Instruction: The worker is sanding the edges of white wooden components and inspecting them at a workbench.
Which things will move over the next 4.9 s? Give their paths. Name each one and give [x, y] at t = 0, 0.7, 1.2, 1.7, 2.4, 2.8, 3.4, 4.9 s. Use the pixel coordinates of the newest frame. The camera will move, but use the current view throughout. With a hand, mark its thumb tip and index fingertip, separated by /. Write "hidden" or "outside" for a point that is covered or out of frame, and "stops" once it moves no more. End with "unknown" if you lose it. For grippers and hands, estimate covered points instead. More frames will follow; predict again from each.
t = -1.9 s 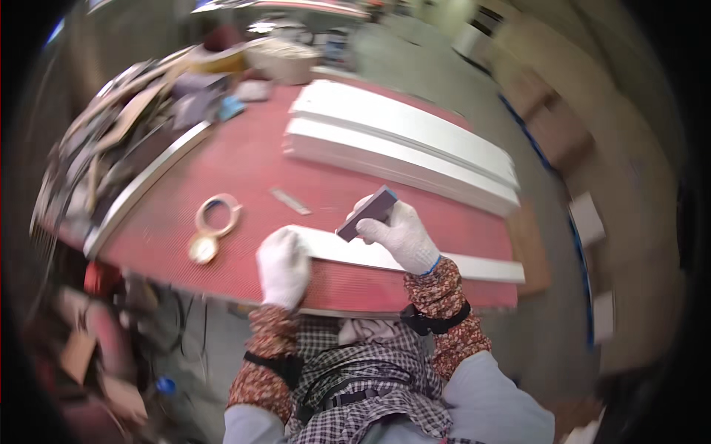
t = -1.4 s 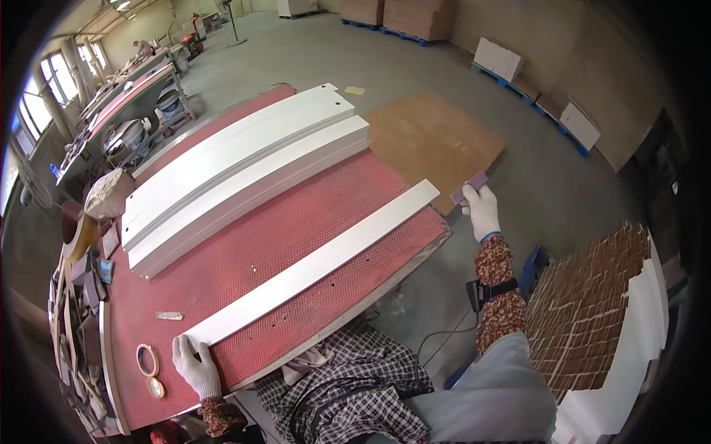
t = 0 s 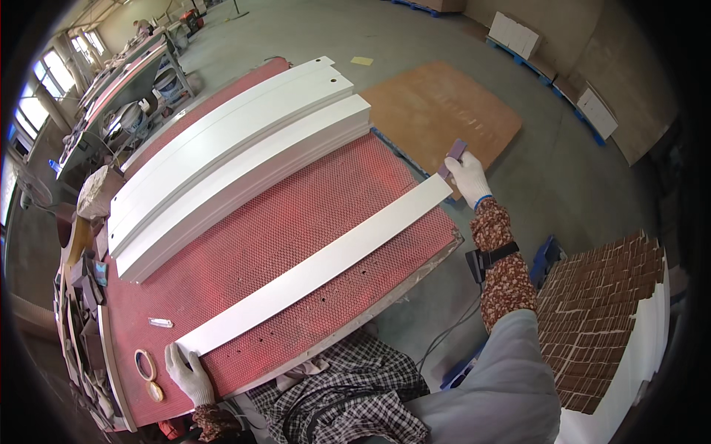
purple sanding block: [452, 158] [466, 180] [464, 179] [469, 179] [470, 175] [466, 173] [470, 178] [464, 172]
right hand: [448, 159]/[449, 161] [464, 180]/[464, 182] [463, 178]/[463, 178] [466, 178]/[465, 179] [465, 175]/[464, 174] [462, 175]/[462, 176] [465, 178]/[464, 178] [458, 170]/[457, 171]

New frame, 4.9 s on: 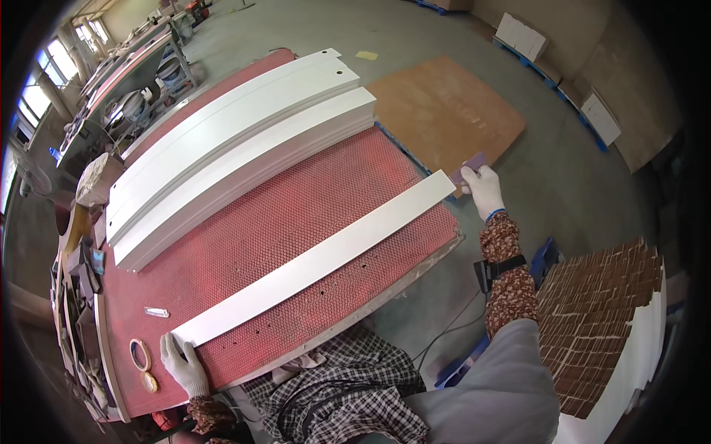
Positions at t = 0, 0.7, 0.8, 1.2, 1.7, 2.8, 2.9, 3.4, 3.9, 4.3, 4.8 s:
purple sanding block: [468, 170] [475, 178] [474, 177] [486, 179] [467, 185] [461, 171] [452, 164] [465, 178] [505, 168] [482, 198] [469, 205]
long white plank: [322, 258] [318, 264] [317, 265] [276, 297] [208, 358] [304, 273] [302, 275] [267, 313] [279, 303] [283, 326] [301, 320]
left hand: [185, 347]/[167, 337] [186, 348]/[168, 336] [186, 349]/[167, 337] [186, 351]/[168, 342] [166, 372]/[158, 368] [175, 355]/[167, 352] [174, 360]/[166, 356] [176, 364]/[167, 359] [184, 369]/[168, 361] [177, 377]/[176, 371] [211, 386]/[185, 370]
right hand: [462, 168]/[461, 168] [470, 179]/[469, 178] [470, 180]/[469, 178] [478, 183]/[477, 176] [470, 180]/[466, 169] [462, 179]/[468, 172] [456, 174]/[460, 167] [462, 183]/[455, 179] [500, 161]/[493, 153] [483, 195]/[475, 186] [470, 213]/[470, 202]

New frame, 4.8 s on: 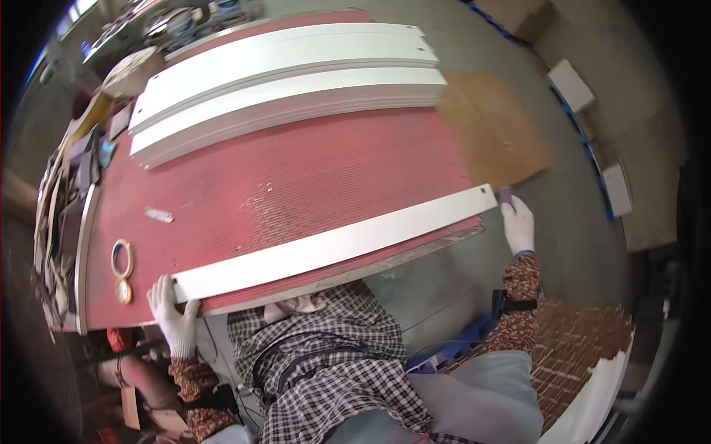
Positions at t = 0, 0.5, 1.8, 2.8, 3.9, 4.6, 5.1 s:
purple sanding block: [507, 198] [472, 206] [486, 192] [482, 186] [176, 284] [136, 262] [138, 250]
long white plank: [339, 244] [357, 238] [344, 242] [299, 257] [177, 346] [177, 346] [254, 275]
left hand: [192, 304]/[167, 277] [187, 296]/[166, 274] [187, 292]/[163, 272] [180, 308]/[159, 288] [129, 337]/[121, 317] [136, 345]/[123, 329] [155, 315]/[133, 299]
right hand: [507, 204]/[507, 196] [481, 216]/[484, 205] [487, 198]/[491, 196] [480, 192]/[483, 186] [157, 315]/[159, 305] [122, 288]/[114, 268] [385, 174]/[409, 150]

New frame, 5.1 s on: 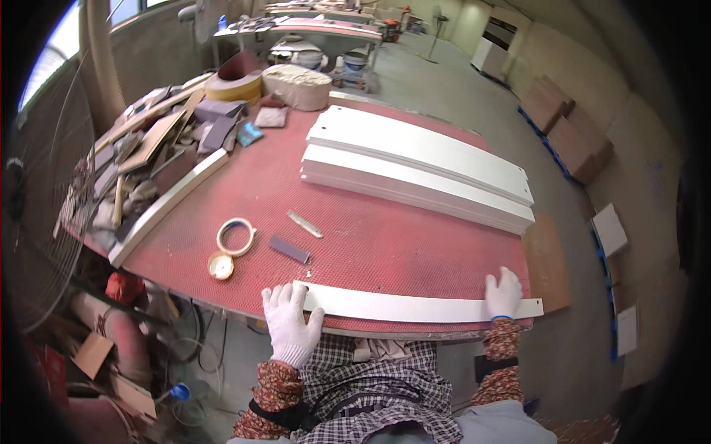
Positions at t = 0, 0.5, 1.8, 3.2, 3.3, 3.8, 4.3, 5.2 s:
long white plank: [417, 310] [449, 309] [448, 185] stops
left hand: [321, 311]/[305, 290] [332, 288]/[316, 279] [334, 148]/[330, 133] [463, 353]/[484, 335] [460, 350]/[483, 334] [463, 346]/[485, 331] [461, 344]/[482, 330] [498, 442]/[490, 431]
right hand: [490, 278]/[504, 269] [539, 293]/[538, 300] [522, 243]/[529, 239] outside outside outside outside outside

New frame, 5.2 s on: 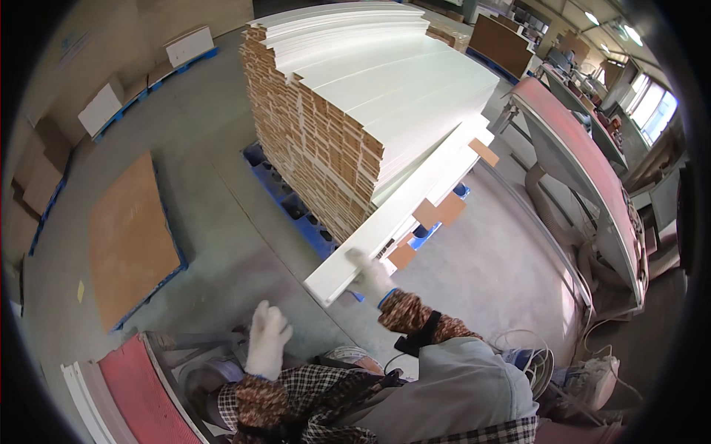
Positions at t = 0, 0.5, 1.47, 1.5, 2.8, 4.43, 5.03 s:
bundle of white planks: [409, 205] [392, 220] [257, 442] [254, 443] outside [158, 414] [158, 414]
left hand: [272, 310]/[267, 306] [293, 306]/[296, 308] unknown
right hand: [353, 251]/[347, 254] [344, 263]/[336, 263] [227, 376]/[228, 374] [216, 386]/[218, 384] outside [179, 345]/[172, 327] [379, 223]/[406, 197]

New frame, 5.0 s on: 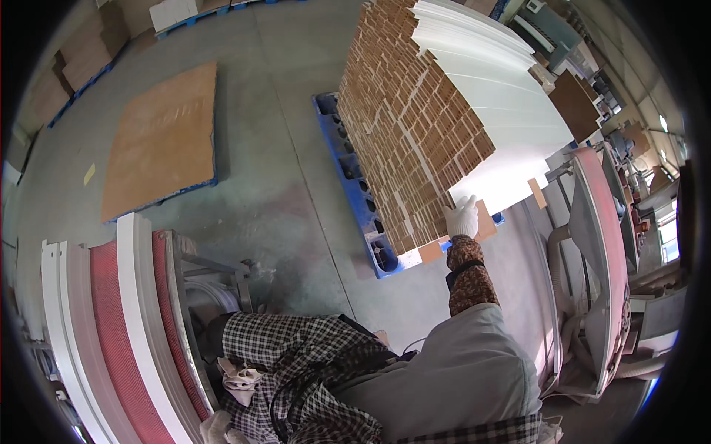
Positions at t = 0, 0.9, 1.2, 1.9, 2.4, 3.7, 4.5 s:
bundle of white planks: [505, 191] [517, 182] [518, 180] [500, 198] [496, 217] hidden hidden
left hand: [226, 428]/[222, 416] [250, 389]/[248, 378] [258, 386]/[257, 373] [257, 383]/[254, 370] [270, 374]/[268, 364] outside unknown
right hand: [445, 209]/[474, 197] [470, 198]/[484, 207] [473, 200]/[495, 209] [463, 214]/[463, 220] [459, 229]/[450, 226] [299, 361]/[276, 367] outside

